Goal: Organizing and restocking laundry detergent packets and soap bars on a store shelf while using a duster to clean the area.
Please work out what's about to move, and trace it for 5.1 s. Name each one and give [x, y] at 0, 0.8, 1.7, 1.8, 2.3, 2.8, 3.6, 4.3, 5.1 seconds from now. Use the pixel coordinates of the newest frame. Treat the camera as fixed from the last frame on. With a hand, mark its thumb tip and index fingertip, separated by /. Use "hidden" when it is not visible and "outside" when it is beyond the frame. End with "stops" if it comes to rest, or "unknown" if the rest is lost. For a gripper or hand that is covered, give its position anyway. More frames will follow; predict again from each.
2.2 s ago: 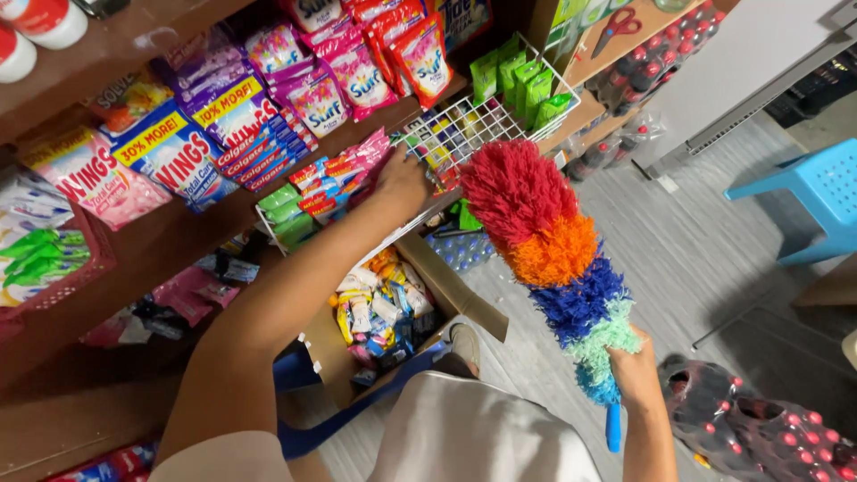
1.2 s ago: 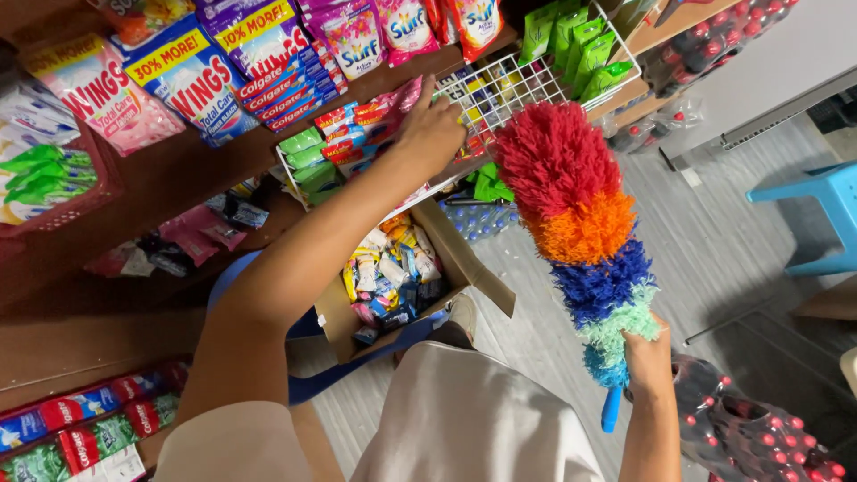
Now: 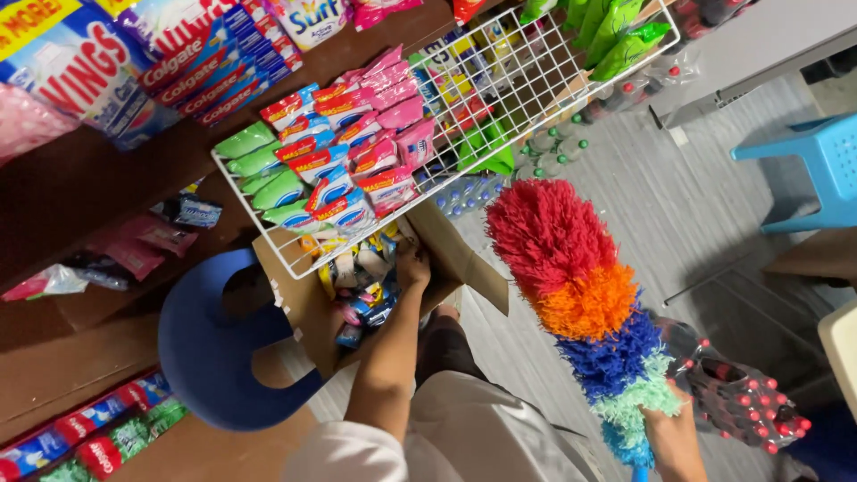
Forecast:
multicolored fluffy duster: [596, 324] [560, 315] [608, 290] [594, 324] [590, 273] [527, 338] [612, 273] [615, 264] [618, 265]
pink wrapped soap bar: hidden [434, 302] [451, 290] [445, 296] [460, 320] [467, 295] [410, 293] [456, 159] hidden
left hand: [422, 251]/[416, 244] [410, 301]/[440, 273] [437, 300]/[436, 252] [427, 290]/[439, 242] [435, 290]/[482, 261] [403, 295]/[484, 259] [395, 324]/[424, 225] [448, 164]/[455, 149] [456, 162]/[478, 150]
right hand: [641, 403]/[635, 390] [606, 381]/[594, 378] [633, 371]/[628, 365] [629, 379]/[621, 376] [630, 358]/[617, 352] [607, 375]/[597, 374] [644, 358]/[639, 347] stops

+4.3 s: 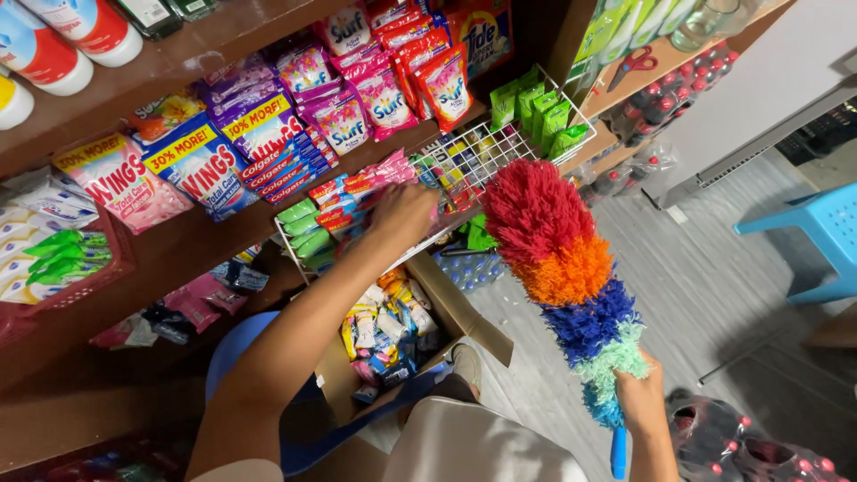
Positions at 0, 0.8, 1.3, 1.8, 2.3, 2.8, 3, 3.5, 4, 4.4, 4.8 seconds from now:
multicolored fluffy duster: [578, 291] [581, 290] [576, 288] [579, 290] [544, 276] [523, 282] [513, 280] [498, 272] [498, 237] [440, 281] [427, 254]
yellow and white wrapped soap bar: hidden hidden hidden hidden hidden hidden hidden [337, 322] [289, 323] [294, 316] [310, 287]
left hand: [426, 215]/[430, 205] [441, 222]/[458, 213] [441, 223]/[456, 212] [478, 313]/[452, 311] [376, 339]/[368, 315] [366, 330]/[361, 323] [359, 328]/[354, 325] [327, 306]/[339, 297] [273, 321]/[291, 303] [264, 330]/[287, 295] [252, 302]/[310, 257]
right hand: [613, 366]/[608, 356] [615, 366]/[608, 357] [614, 363]/[608, 353] [614, 368]/[612, 354] [575, 365]/[581, 350] [552, 371]/[553, 367] [542, 366]/[542, 363] [535, 359]/[537, 344] [559, 305]/[554, 299] [534, 297]/[524, 289] [520, 286]/[508, 286]

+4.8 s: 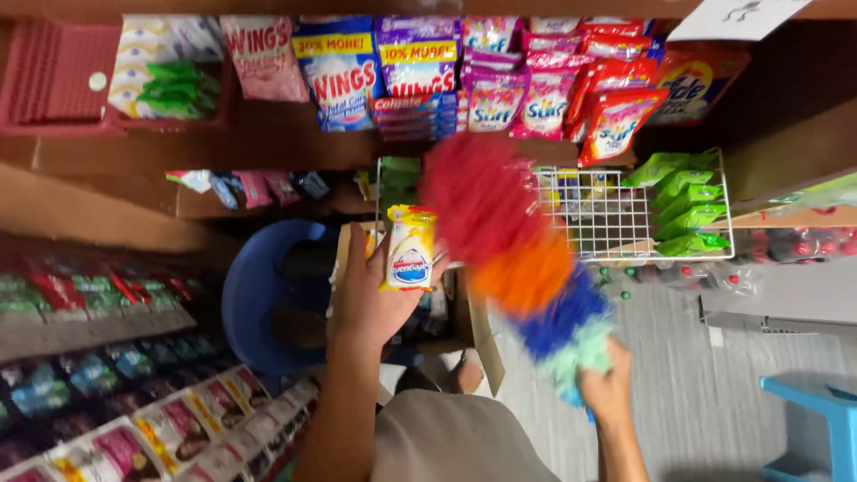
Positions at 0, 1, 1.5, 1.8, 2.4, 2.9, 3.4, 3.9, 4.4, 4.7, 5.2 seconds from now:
multicolored fluffy duster: [536, 288] [547, 247] [585, 261] [578, 263] [372, 326] [384, 336] [379, 319] [385, 311] stops
yellow and white wrapped soap bar: [410, 248] [385, 213] [397, 210] [403, 211] [368, 211] [249, 218] [334, 239] [424, 194] [463, 190] [497, 223] [530, 251]
left hand: [355, 230]/[424, 219] [321, 183]/[400, 176] [386, 220]/[412, 184] [390, 212]/[398, 185] [323, 178]/[370, 176] [202, 177]/[240, 193] [315, 224]/[308, 201] [422, 192]/[409, 171] [463, 187]/[450, 172] [500, 224]/[493, 201] [525, 261]/[531, 241]
right hand: [582, 355]/[570, 348] [567, 323]/[558, 327] [603, 336]/[599, 329] [589, 350]/[586, 339] [478, 360]/[478, 355] [485, 371]/[481, 338] [436, 347]/[434, 300] [512, 249]/[513, 159] [516, 265]/[519, 180] [513, 266]/[512, 187] [525, 243]/[513, 177]

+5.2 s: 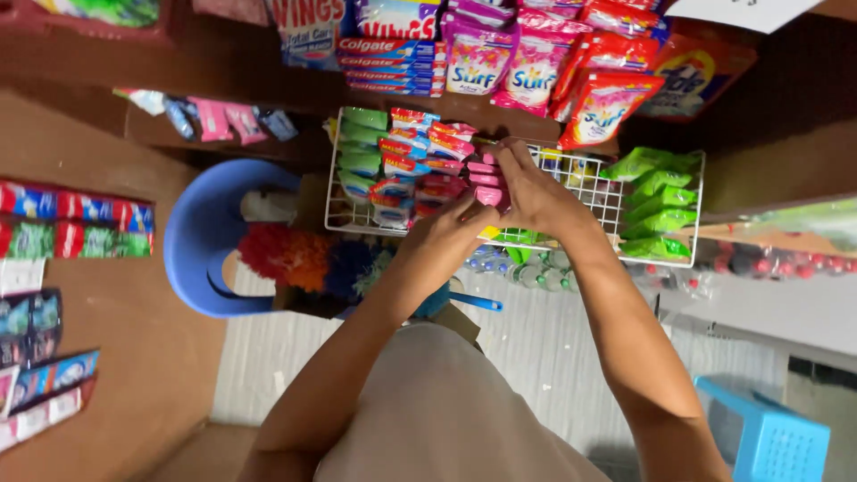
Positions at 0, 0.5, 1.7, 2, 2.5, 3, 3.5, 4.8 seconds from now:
yellow and white wrapped soap bar: [487, 230] [485, 233] [500, 232] [504, 232] [497, 224] [490, 215] [483, 207] [469, 217]
bunch of pink wrapped soap bars: [486, 179] [473, 181] [515, 188] [521, 188] [560, 197] [577, 198] [564, 200] [564, 200]
left hand: [479, 241]/[487, 221] [477, 236]/[484, 218] [505, 214]/[503, 167] [506, 227]/[505, 148] [556, 239]/[543, 154] [513, 193]/[514, 183] [483, 200]/[484, 190] [436, 200]/[454, 185]
right hand: [488, 220]/[485, 147] [490, 240]/[461, 174] [515, 234]/[513, 161] [523, 230]/[530, 158] [564, 243]/[571, 171] [593, 245]/[608, 168] [481, 216]/[482, 170] [474, 234]/[461, 208]

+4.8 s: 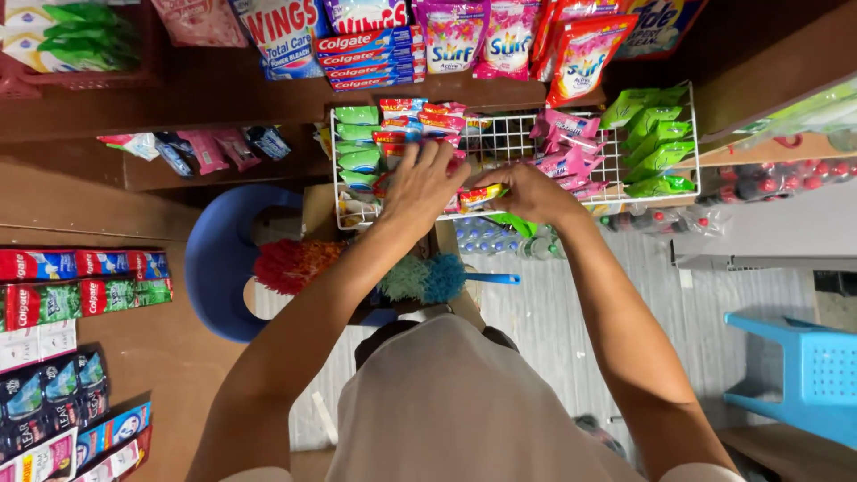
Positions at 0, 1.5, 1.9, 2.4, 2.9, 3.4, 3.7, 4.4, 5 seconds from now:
yellow and white wrapped soap bar: [481, 194] [464, 119] [449, 133] [446, 132] [445, 132] [440, 126] stops
bunch of light green wrapped soap bars: [356, 147] [356, 147] [356, 147] [356, 147] [366, 201] [369, 201] [364, 198] [362, 182] [362, 181]
left hand: [447, 183]/[462, 164] [451, 161]/[454, 137] [418, 139]/[427, 113] [404, 168]/[418, 145] [365, 170]/[381, 144] [367, 184]/[373, 166] [369, 189]/[378, 167] [350, 213]/[351, 208] [349, 220]/[354, 212]
right hand: [489, 210]/[471, 186] [468, 127]/[465, 120] [453, 134]/[447, 127] [469, 151]/[466, 124] [461, 143]/[469, 130] [423, 164]/[421, 140] [425, 157]/[411, 132] [370, 184]/[362, 167] [372, 178]/[351, 163]

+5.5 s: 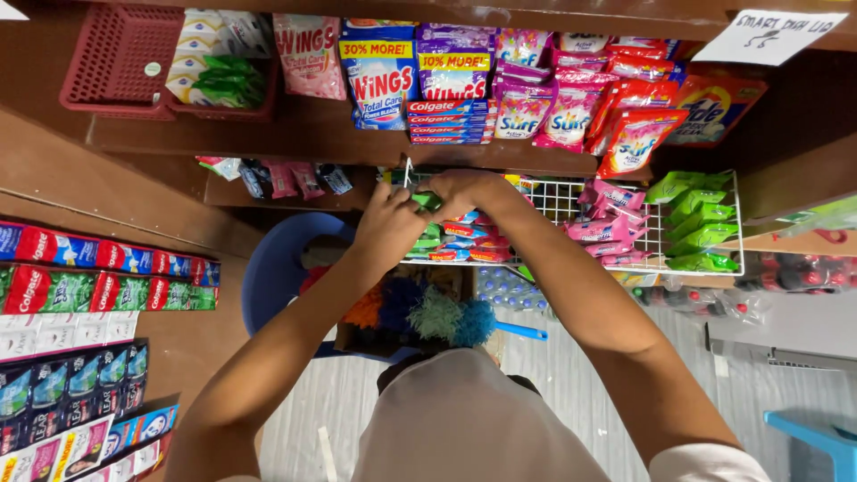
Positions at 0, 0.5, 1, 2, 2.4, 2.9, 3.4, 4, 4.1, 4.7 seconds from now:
multicolored fluffy duster: [388, 305] [388, 305] [388, 305] [388, 305] [388, 305] [402, 312] [332, 284] [325, 261] [329, 258] [414, 345]
bunch of light green wrapped soap bars: [426, 222] [428, 225] [436, 225] [440, 232] stops
left hand: [417, 219]/[420, 215] [421, 219]/[419, 205] [436, 207]/[457, 177] [513, 178]/[517, 171] [500, 196]/[493, 186] [402, 289]/[396, 283] [371, 335]/[366, 325] [338, 310]/[333, 309] [342, 306]/[341, 296] [407, 297]/[401, 283]
right hand: [431, 224]/[418, 195] [432, 220]/[416, 196] [513, 178]/[502, 160] [528, 206]/[530, 178] [538, 211]/[537, 181] [452, 352]/[459, 313] [387, 376]/[389, 338] [446, 377]/[446, 347] [444, 375]/[447, 346] [445, 378]/[457, 346]

